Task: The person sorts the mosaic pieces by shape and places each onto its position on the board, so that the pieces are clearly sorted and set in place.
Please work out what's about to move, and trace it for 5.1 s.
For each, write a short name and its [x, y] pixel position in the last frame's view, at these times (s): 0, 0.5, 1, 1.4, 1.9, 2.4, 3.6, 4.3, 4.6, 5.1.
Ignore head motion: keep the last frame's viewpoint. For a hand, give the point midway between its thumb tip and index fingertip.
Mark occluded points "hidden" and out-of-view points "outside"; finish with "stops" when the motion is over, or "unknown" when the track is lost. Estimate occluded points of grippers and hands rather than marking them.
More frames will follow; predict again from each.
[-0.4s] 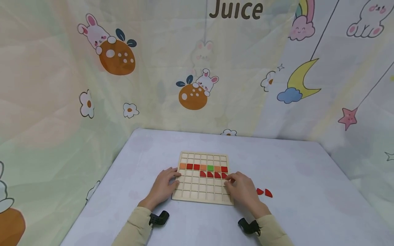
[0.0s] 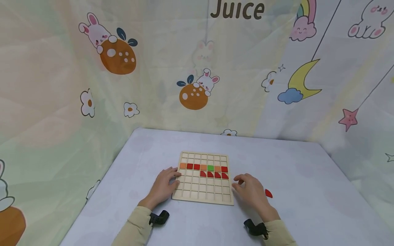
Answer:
red quarter-circle mosaic piece: [259, 192] [259, 192] [259, 192] [259, 192] [260, 192] [259, 191] [254, 188] [254, 187] [250, 185] [244, 182]
right hand: [235, 184] [246, 186] [256, 190] [260, 189] [263, 193] [261, 193] [257, 191] [255, 190] [251, 188] [245, 184]

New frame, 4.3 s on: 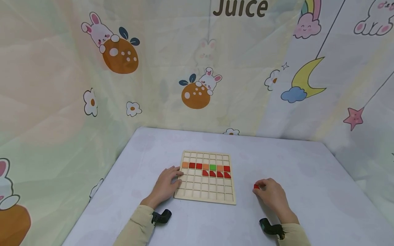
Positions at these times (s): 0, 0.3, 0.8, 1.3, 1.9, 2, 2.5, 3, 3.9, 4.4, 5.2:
red quarter-circle mosaic piece: [257, 187] [253, 185] [247, 182] [240, 179] [231, 174] [228, 173] [219, 170] [209, 170] [204, 171] [199, 171] [198, 172]
right hand: [257, 190] [254, 188] [248, 184] [240, 182] [231, 176] [229, 175] [218, 172] [208, 172] [202, 172] [198, 173] [197, 174]

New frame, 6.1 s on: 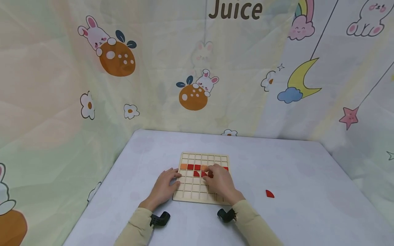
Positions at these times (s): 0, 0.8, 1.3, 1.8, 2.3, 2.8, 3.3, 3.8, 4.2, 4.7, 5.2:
red quarter-circle mosaic piece: [270, 194] [270, 194] [270, 194] [269, 193] [269, 192] [269, 192] [270, 193] [269, 192] [261, 187] [255, 182] [243, 180]
right hand: [205, 176] [223, 183] [236, 185] [250, 185] [267, 186] [270, 193] [272, 195] [270, 195] [262, 190] [256, 185] [243, 182]

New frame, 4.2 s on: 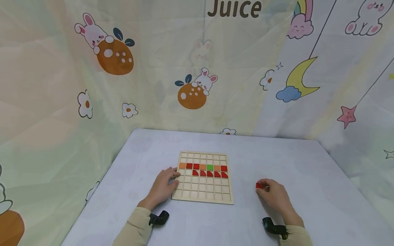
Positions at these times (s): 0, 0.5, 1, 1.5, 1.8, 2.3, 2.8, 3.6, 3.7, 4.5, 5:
red quarter-circle mosaic piece: [259, 186] [254, 181] [242, 178] [230, 175] [225, 172] [216, 169] [207, 167] [196, 168] [195, 168] [189, 170] [188, 171]
right hand: [261, 189] [254, 184] [242, 180] [229, 178] [224, 175] [215, 172] [206, 169] [195, 170] [193, 171] [188, 173] [187, 173]

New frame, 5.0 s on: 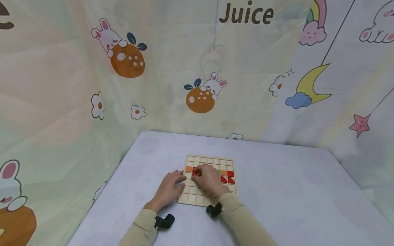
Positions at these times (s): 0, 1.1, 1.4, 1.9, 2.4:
right hand: [194, 176] [201, 179] [214, 175] [241, 168] [258, 159]

